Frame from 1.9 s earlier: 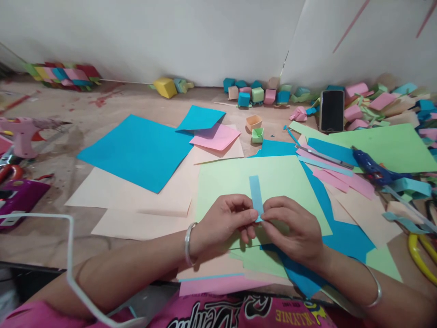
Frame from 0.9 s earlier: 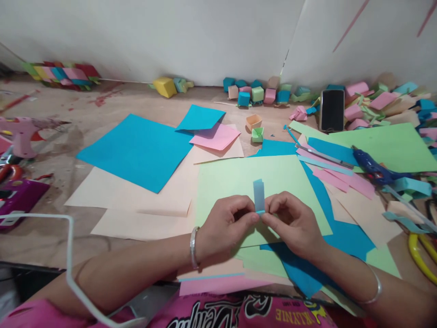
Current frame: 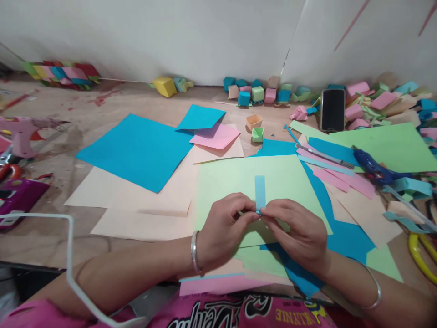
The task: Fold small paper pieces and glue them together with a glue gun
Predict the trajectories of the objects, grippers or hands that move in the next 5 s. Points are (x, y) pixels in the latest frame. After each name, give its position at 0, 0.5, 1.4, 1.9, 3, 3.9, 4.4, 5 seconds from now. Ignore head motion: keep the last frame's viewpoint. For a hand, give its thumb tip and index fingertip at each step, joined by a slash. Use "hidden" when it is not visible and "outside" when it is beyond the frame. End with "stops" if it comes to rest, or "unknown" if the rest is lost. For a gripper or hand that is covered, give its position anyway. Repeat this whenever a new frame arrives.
light blue paper strip: (260, 194) (262, 197) (258, 203) (260, 202) (255, 206) stops
left hand: (256, 214)/(257, 219) (258, 215)/(258, 217) (259, 215)/(259, 217) (258, 210)/(253, 207) (262, 219)/(258, 213) (258, 208)/(255, 211) (261, 214)/(257, 213) (256, 215)/(254, 205)

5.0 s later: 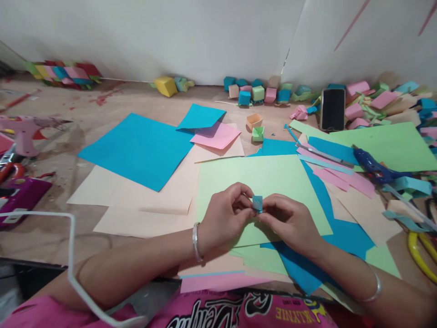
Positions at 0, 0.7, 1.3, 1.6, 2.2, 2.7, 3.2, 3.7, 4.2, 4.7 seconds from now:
light blue paper strip: (257, 204) (254, 213) (254, 212) (254, 211) (261, 214) (256, 215) (258, 209) (260, 209) (262, 204) (261, 205)
left hand: (256, 213)/(254, 203) (258, 216)/(254, 217) (264, 217)/(256, 214) (263, 217)/(255, 212) (262, 206)/(256, 218) (267, 221)/(249, 226) (262, 212)/(257, 223) (263, 222)/(259, 224) (259, 212)/(258, 213) (257, 212)/(258, 214)
right hand: (261, 215)/(259, 210) (262, 224)/(259, 218) (263, 224)/(258, 224) (264, 223)/(257, 220) (273, 230)/(264, 226) (271, 233)/(259, 227) (269, 219)/(262, 218) (268, 216)/(270, 216) (270, 213)/(262, 211) (265, 214)/(260, 211)

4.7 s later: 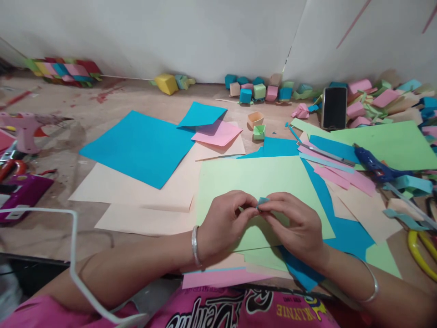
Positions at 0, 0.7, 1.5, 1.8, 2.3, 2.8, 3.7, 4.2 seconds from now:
light blue paper strip: (262, 202) (261, 204) (264, 209) (265, 206) (259, 209) (259, 214) (257, 228) (262, 245)
left hand: (258, 209)/(259, 212) (258, 209)/(257, 210) (260, 209)/(262, 212) (264, 213)/(263, 209) (257, 210)/(259, 214) (263, 220)/(261, 215) (262, 234)/(244, 233) (271, 257)/(247, 248)
right hand: (266, 212)/(261, 209) (266, 211)/(257, 199) (267, 215)/(264, 210) (277, 214)/(267, 215) (268, 215)/(259, 217) (268, 213)/(264, 213) (259, 230)/(269, 240) (261, 247)/(269, 250)

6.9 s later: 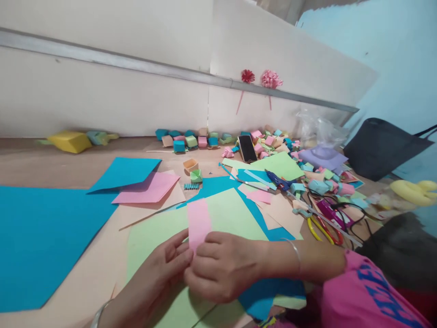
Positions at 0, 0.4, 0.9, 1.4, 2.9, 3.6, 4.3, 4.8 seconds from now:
pink paper strip: (199, 223) (195, 226) (192, 247) (198, 254) (199, 246) (201, 246) (200, 246) (198, 228)
left hand: (199, 248)/(204, 227) (198, 243)/(196, 225) (185, 244)/(196, 240) (191, 248)/(200, 245) (179, 250)/(183, 254) (182, 253)/(184, 268) (192, 268)/(189, 252) (173, 238)/(180, 239)
right hand: (196, 280)/(197, 277) (184, 300)/(180, 297) (206, 239)/(193, 233) (207, 235)/(209, 236) (212, 229)/(222, 234) (213, 229)/(222, 233) (213, 230)/(220, 235) (214, 218)/(212, 220)

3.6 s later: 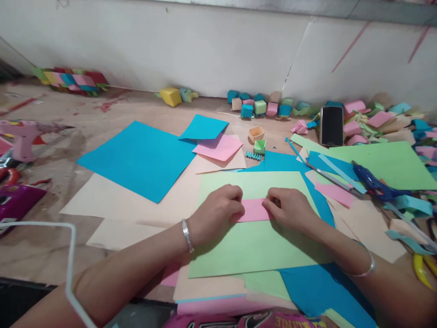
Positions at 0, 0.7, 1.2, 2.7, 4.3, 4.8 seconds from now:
pink paper strip: (253, 210) (251, 210) (254, 194) (246, 201) (252, 202) (252, 198)
left hand: (236, 209)/(237, 221) (243, 225)/(242, 211) (234, 194)/(239, 197) (234, 215)/(222, 204) (250, 219)/(236, 209) (234, 207)/(233, 215)
right hand: (266, 201)/(274, 209) (266, 202)/(272, 209) (272, 191)/(268, 193) unknown

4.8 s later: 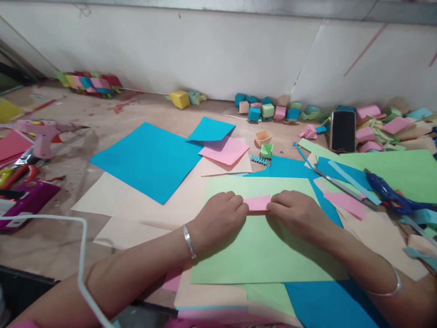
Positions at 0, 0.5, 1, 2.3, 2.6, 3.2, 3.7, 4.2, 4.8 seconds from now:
left hand: (239, 212)/(237, 220) (243, 207)/(237, 210) (243, 206)/(238, 207) (242, 202)/(246, 197) (240, 202)/(246, 200) (240, 205)/(239, 209) (242, 213)/(237, 221) (244, 221)/(243, 225) (242, 219)/(241, 223)
right hand: (276, 207)/(275, 214) (270, 200)/(268, 203) (270, 201)/(267, 206) (276, 200)/(270, 202) (277, 200)/(273, 206) (274, 206)/(273, 212) (274, 206)/(273, 215) (283, 225)/(277, 230) (281, 205)/(275, 197)

